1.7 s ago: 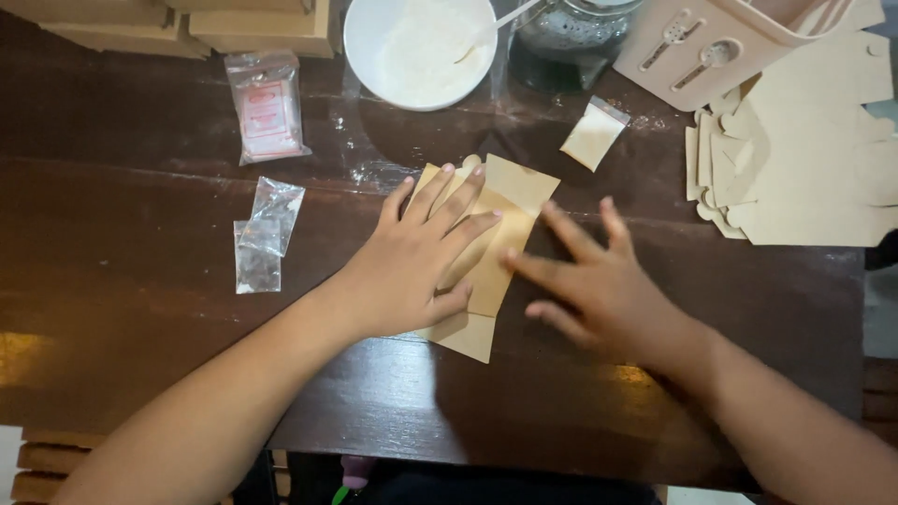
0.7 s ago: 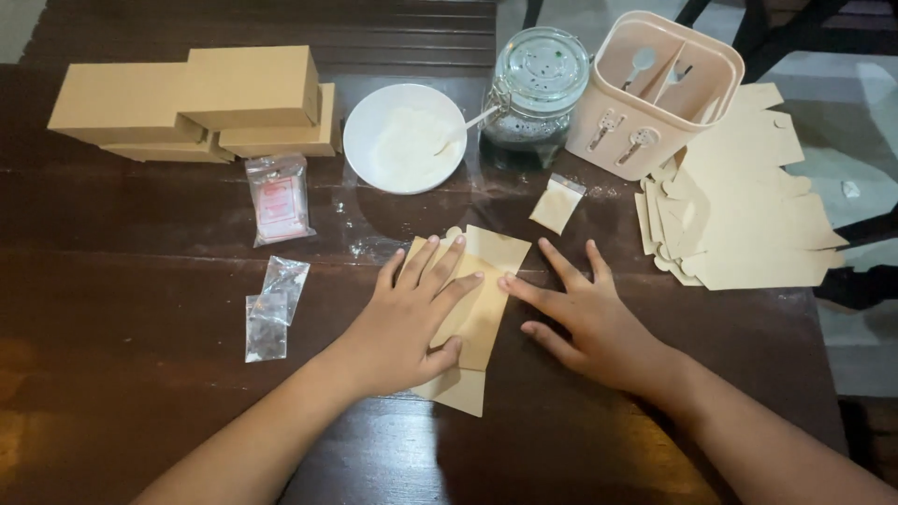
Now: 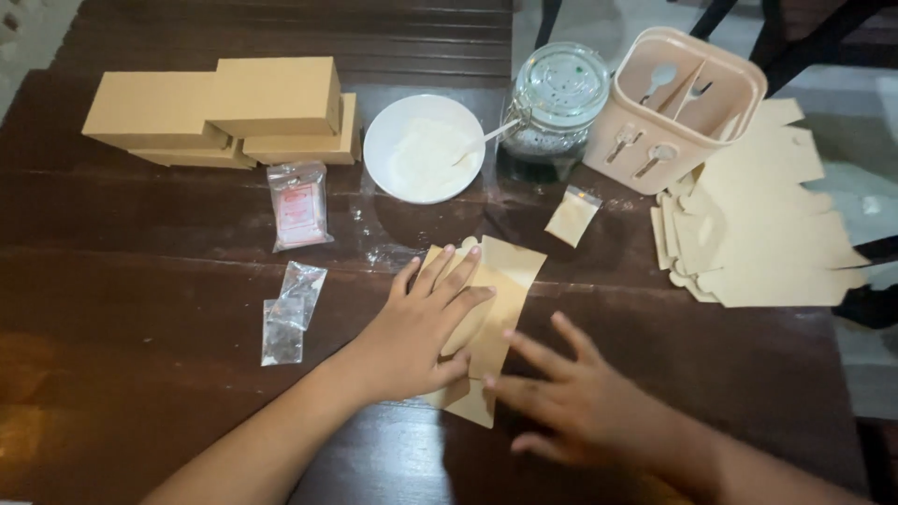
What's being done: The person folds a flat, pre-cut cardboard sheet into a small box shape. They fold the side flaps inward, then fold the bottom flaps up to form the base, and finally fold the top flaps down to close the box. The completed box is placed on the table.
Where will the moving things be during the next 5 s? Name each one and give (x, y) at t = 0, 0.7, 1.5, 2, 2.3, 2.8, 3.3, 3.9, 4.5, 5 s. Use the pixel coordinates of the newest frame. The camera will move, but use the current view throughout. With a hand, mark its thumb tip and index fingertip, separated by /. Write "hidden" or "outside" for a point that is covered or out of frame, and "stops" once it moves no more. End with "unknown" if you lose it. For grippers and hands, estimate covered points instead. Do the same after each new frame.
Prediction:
left hand: (472, 354)/(490, 298) (462, 353)/(488, 308) (459, 354)/(489, 307) (477, 384)/(490, 307) (477, 394)/(489, 306) stops
right hand: (513, 446)/(489, 390) (522, 406)/(503, 324) (511, 481)/(477, 388) (514, 477)/(481, 395) (522, 397)/(509, 324) (521, 418)/(504, 341) (523, 454)/(498, 368) (522, 454)/(495, 377) (530, 381)/(511, 332) (539, 365)/(520, 315)

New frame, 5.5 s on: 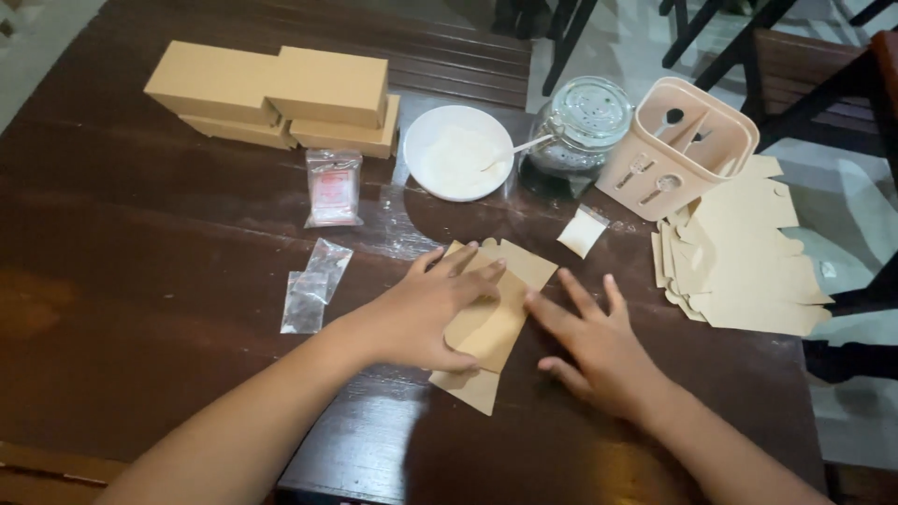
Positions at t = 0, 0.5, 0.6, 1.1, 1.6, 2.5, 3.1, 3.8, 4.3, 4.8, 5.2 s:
left hand: (481, 372)/(498, 300) (475, 373)/(497, 299) (478, 372)/(498, 298) (478, 372)/(507, 302) (479, 371)/(507, 304) (478, 368)/(507, 301) (477, 369)/(507, 304) (479, 372)/(503, 303) (479, 373)/(504, 303) (478, 372)/(503, 305) (474, 337)/(482, 291)
right hand: (541, 360)/(528, 297) (549, 350)/(533, 307) (536, 390)/(517, 345) (527, 410)/(510, 362) (520, 402)/(505, 357) (525, 395)/(510, 348) (542, 342)/(536, 296) (525, 390)/(514, 351) (530, 367)/(519, 343) (537, 346)/(525, 316) (548, 328)/(553, 280)

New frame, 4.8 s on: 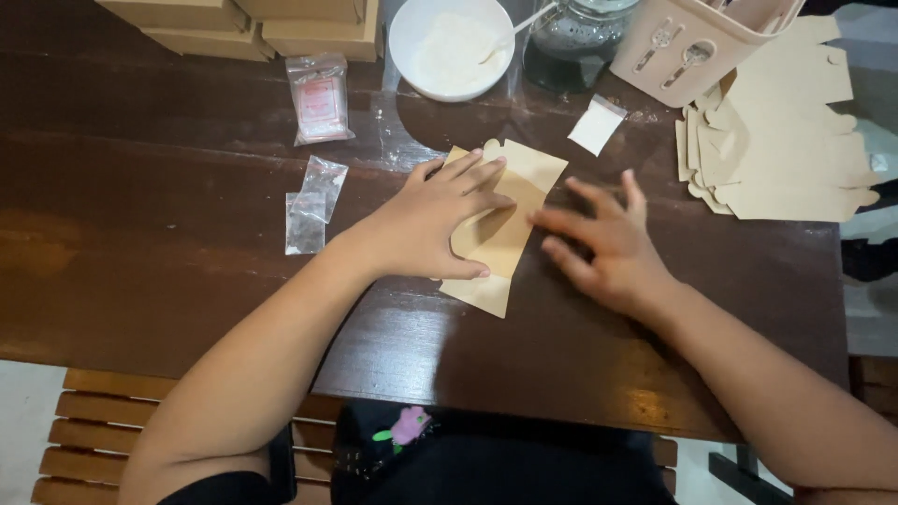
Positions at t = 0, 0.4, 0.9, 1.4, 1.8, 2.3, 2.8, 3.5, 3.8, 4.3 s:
brown pre-cut cardboard box blank: (495, 223) (508, 221) (515, 234) (511, 218) (514, 190) (495, 197) (486, 199) (483, 195) (478, 193) (486, 184)
left hand: (485, 278)/(509, 209) (480, 243)/(486, 197) (495, 304)/(515, 218) (478, 210)/(487, 206) (463, 158)/(466, 143) (468, 152)/(457, 119) (470, 152)/(462, 148) (468, 156)/(457, 116) (461, 176)/(426, 87) (528, 296)/(528, 211)
right hand: (547, 250)/(534, 221) (559, 231)/(564, 179) (559, 229)/(564, 190) (566, 210)/(574, 177) (574, 211)/(607, 149) (559, 229)/(553, 213) (538, 260)/(539, 218) (533, 272)/(531, 222) (525, 277)/(530, 213) (521, 279)/(530, 214)

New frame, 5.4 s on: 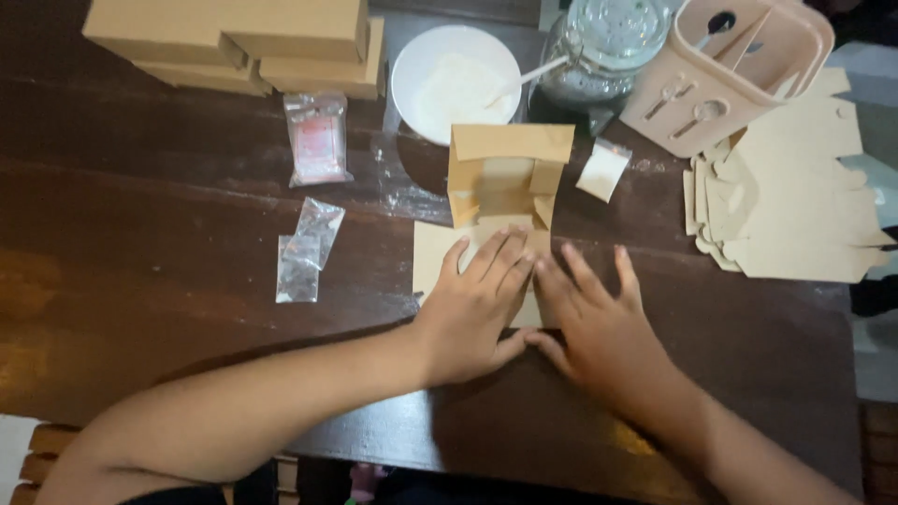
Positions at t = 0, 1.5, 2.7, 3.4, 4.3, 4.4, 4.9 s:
brown pre-cut cardboard box blank: (498, 227) (481, 223) stops
right hand: (521, 339)/(535, 264) (524, 308)/(533, 226) (540, 313)/(538, 252) (532, 290)/(533, 227) (552, 280)/(540, 235) (533, 288)/(540, 213) (529, 291)/(536, 214)

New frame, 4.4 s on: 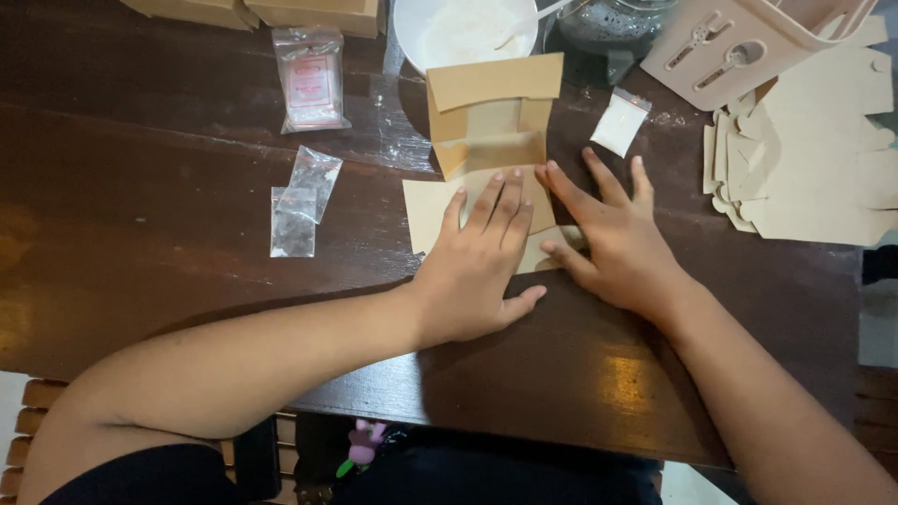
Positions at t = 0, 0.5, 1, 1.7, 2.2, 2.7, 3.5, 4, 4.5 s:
right hand: (541, 245)/(552, 164) (537, 247)/(547, 165) (549, 237)/(547, 172) (558, 242)/(555, 194) (570, 245)/(561, 221) (561, 238)/(554, 207) (521, 248)/(537, 169) (516, 268)/(544, 181) (521, 282)/(549, 198)

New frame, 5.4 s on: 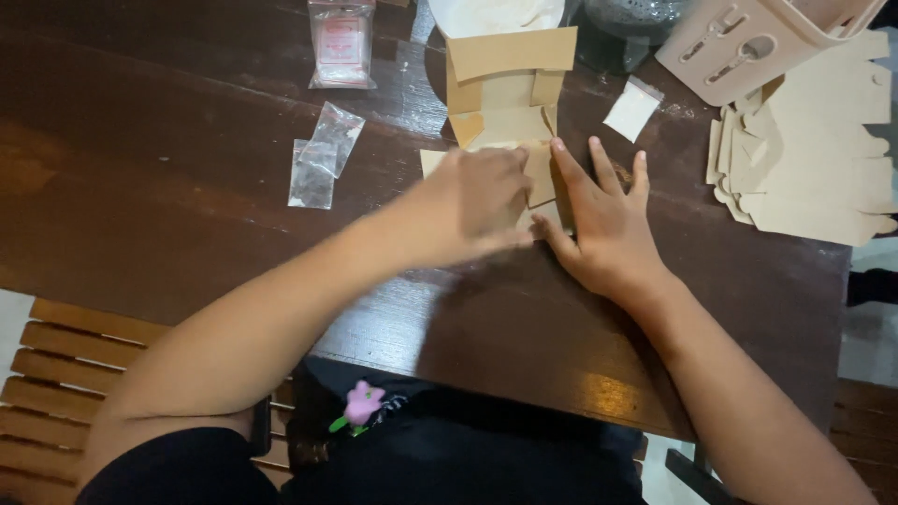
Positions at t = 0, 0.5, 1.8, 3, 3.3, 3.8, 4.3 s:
brown pre-cut cardboard box blank: (504, 143) (500, 143) (513, 149) (523, 150) (522, 151) (525, 140) (526, 148)
left hand: (541, 244)/(523, 189) (444, 235)/(422, 162) (466, 198)/(478, 149) (486, 186)/(505, 164) (482, 170)/(488, 165) (488, 159)/(483, 165) (503, 170)/(544, 152)
right hand: (531, 216)/(553, 145) (539, 211)/(545, 158) (542, 221)/(550, 165) (514, 259)/(512, 229) (511, 260)/(513, 227) (492, 243)/(505, 218) (503, 274)/(511, 233)

